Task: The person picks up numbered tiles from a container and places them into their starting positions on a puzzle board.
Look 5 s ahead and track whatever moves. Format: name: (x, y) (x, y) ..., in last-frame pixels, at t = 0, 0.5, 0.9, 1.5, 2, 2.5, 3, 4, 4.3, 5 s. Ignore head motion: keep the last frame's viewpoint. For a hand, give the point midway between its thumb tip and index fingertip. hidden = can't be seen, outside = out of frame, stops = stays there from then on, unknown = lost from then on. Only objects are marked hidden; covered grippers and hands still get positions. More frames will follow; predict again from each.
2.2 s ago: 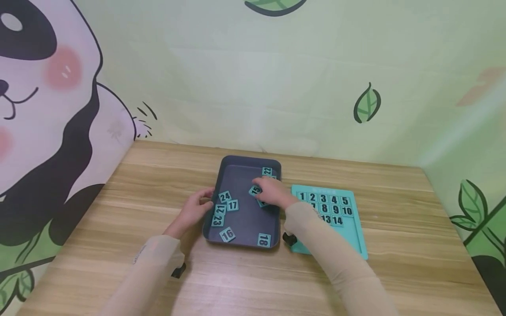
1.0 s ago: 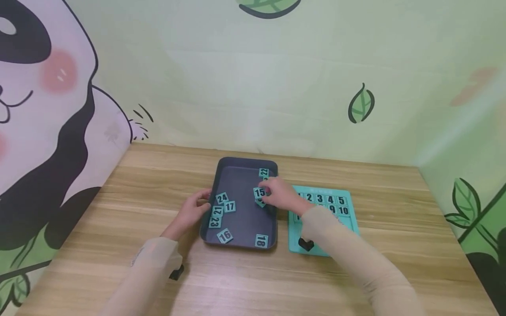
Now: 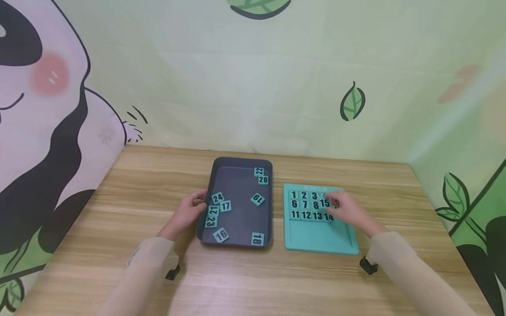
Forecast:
teal number 15 tile: (325, 203) (340, 214) stops
teal number 16 tile: (221, 235) (221, 235) (221, 235) (221, 235) (221, 235) (221, 235) (221, 235) (221, 236) (226, 233) (268, 207)
right hand: (316, 200) (330, 209) (331, 213) (329, 210) (306, 202) (267, 201) (236, 215) (222, 229) (228, 225) (265, 202)

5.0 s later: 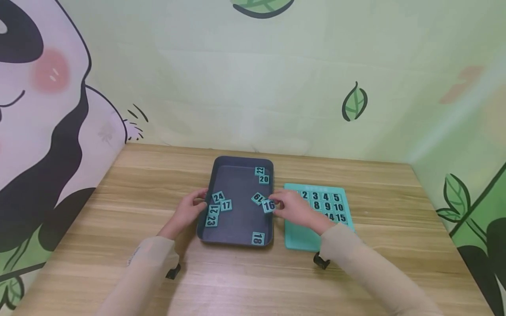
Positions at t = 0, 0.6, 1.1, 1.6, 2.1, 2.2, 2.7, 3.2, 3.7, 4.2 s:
teal number 16 tile: (269, 206) (296, 217) (297, 223) stops
right hand: (266, 202) (290, 212) (292, 219) (291, 220) (288, 214) (286, 210) (264, 196) (255, 193) (254, 197) (245, 196)

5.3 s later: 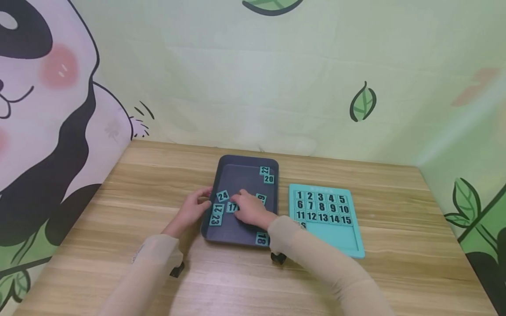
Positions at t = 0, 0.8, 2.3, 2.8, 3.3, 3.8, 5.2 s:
teal number 17 tile: (232, 207) (273, 210) (313, 227) stops
teal number 18 tile: (263, 240) (263, 240) (263, 240) (263, 240) (263, 240) (262, 239) (253, 228)
right hand: (232, 203) (269, 206) (305, 221) (296, 215) (269, 216) (256, 226) (248, 223)

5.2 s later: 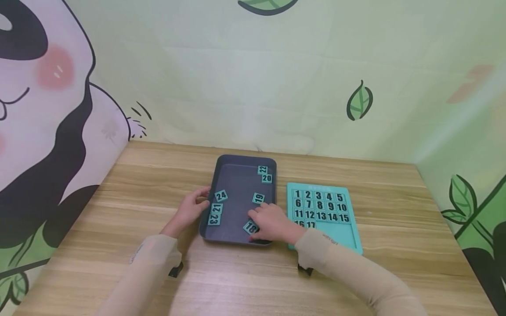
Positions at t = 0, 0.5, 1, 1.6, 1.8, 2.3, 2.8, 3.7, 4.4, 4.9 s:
teal number 18 tile: (251, 227) (250, 228) (273, 211) (317, 212) (323, 219) (323, 226) stops
right hand: (247, 222) (248, 220) (269, 208) (308, 208) (314, 213) (314, 221) (310, 219) (264, 204) (258, 189) (255, 192)

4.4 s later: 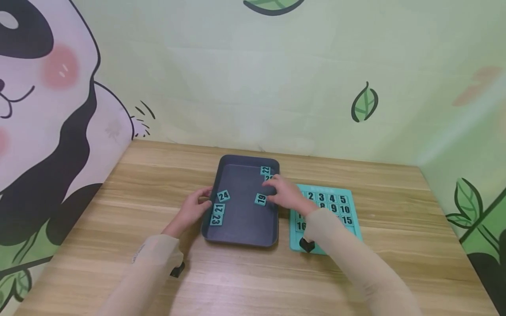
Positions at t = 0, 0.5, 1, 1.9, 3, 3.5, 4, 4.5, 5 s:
teal number 19 tile: (261, 199) (261, 199) (259, 202) (252, 207) (320, 210) (338, 225) (338, 229) stops
right hand: (261, 189) (257, 193) (255, 197) (252, 202) (311, 207) (329, 220) (328, 223) (323, 215) (296, 196)

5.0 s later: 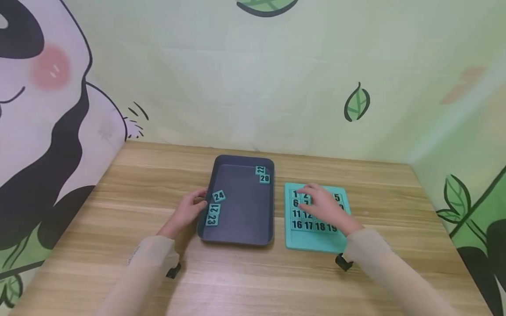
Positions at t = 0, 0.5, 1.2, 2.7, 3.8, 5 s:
teal number 20 tile: (264, 179) (264, 179) (264, 180) (267, 182) (328, 199) (344, 228)
right hand: (291, 195) (266, 182) (257, 179) (264, 180) (319, 196) (334, 222)

